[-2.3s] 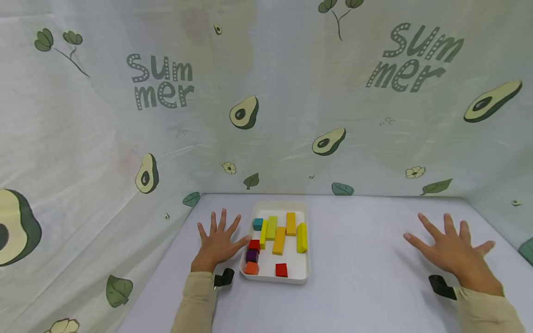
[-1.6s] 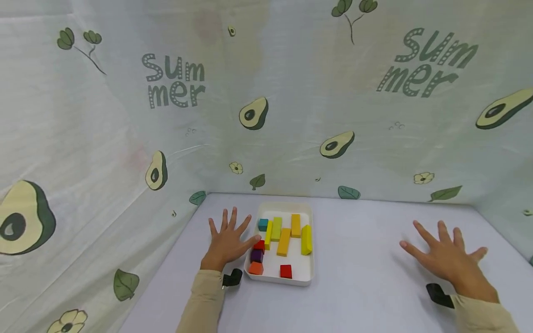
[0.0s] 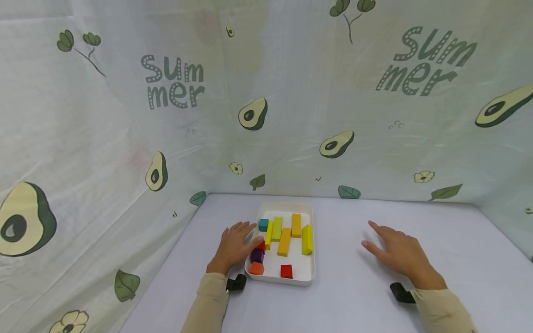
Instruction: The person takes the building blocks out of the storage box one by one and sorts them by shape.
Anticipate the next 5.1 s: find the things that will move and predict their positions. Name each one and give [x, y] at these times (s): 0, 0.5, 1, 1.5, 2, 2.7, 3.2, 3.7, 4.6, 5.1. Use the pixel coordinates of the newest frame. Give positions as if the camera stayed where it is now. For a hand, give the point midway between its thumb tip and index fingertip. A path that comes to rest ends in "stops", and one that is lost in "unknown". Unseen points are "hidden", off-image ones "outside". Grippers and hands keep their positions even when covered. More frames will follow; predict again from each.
right hand: [371, 236] [354, 232] [336, 231] [319, 228] [309, 230] [304, 241] [305, 245] [306, 249] [302, 243] [302, 236]

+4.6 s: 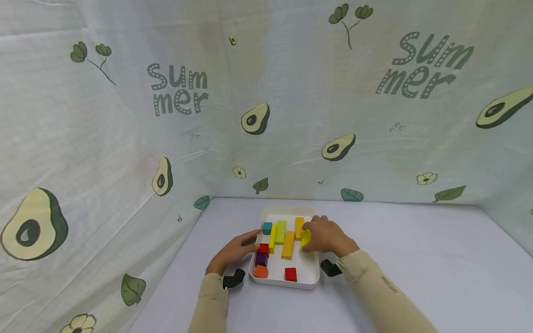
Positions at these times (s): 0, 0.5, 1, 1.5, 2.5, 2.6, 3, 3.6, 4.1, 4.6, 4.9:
bright yellow rectangular block: [306, 239] [307, 235] [313, 228] [321, 225] [342, 224] [341, 223] [340, 224] [340, 232] stops
right hand: [305, 245] [305, 239] [313, 232] [322, 226] [348, 222] [347, 222] [346, 222] [346, 226] stops

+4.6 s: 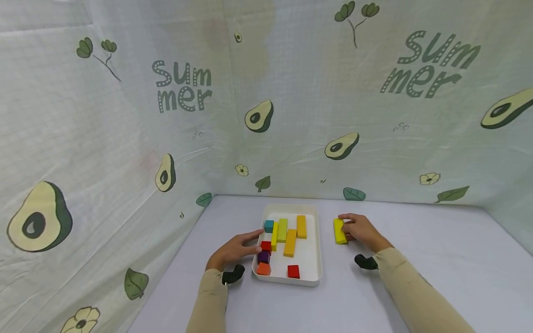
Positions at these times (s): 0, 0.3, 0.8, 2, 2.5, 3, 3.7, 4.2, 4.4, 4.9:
right hand: [344, 226] [345, 227] [346, 227] [349, 228] [349, 227] [343, 219] [319, 216] [306, 216] stops

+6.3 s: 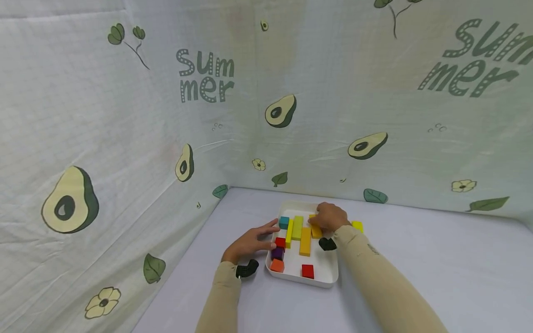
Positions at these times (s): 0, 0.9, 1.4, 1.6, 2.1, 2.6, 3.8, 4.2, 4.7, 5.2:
orange-yellow rectangular block: [316, 227] [317, 229] [321, 228] [320, 225] [322, 218] [323, 221] [341, 220] [346, 219] [355, 219] [361, 220]
right hand: [316, 222] [316, 226] [318, 220] [318, 216] [323, 208] [326, 211] [346, 212] [352, 213] [361, 214] [369, 214]

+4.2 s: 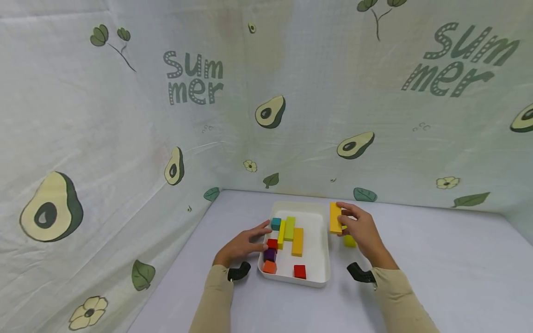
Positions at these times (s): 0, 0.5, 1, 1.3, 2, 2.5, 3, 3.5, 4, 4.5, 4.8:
orange-yellow rectangular block: [336, 218] [344, 218] [350, 218] [356, 219] [362, 229] [363, 234] [362, 234] stops
right hand: [342, 211] [351, 212] [358, 212] [364, 213] [369, 225] [369, 230] [367, 231] [367, 230] [368, 232] stops

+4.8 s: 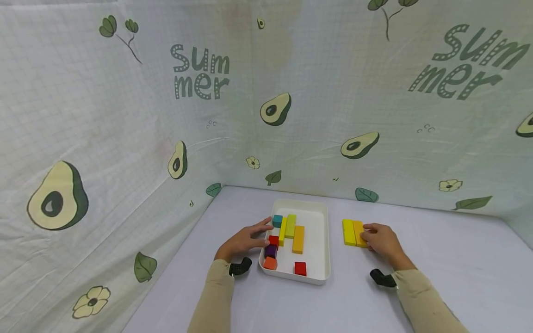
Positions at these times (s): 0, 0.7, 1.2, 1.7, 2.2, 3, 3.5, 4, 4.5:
right hand: [369, 234] [369, 235] [369, 237] [370, 236] [368, 229] [333, 225] [316, 223] [306, 222] [303, 229]

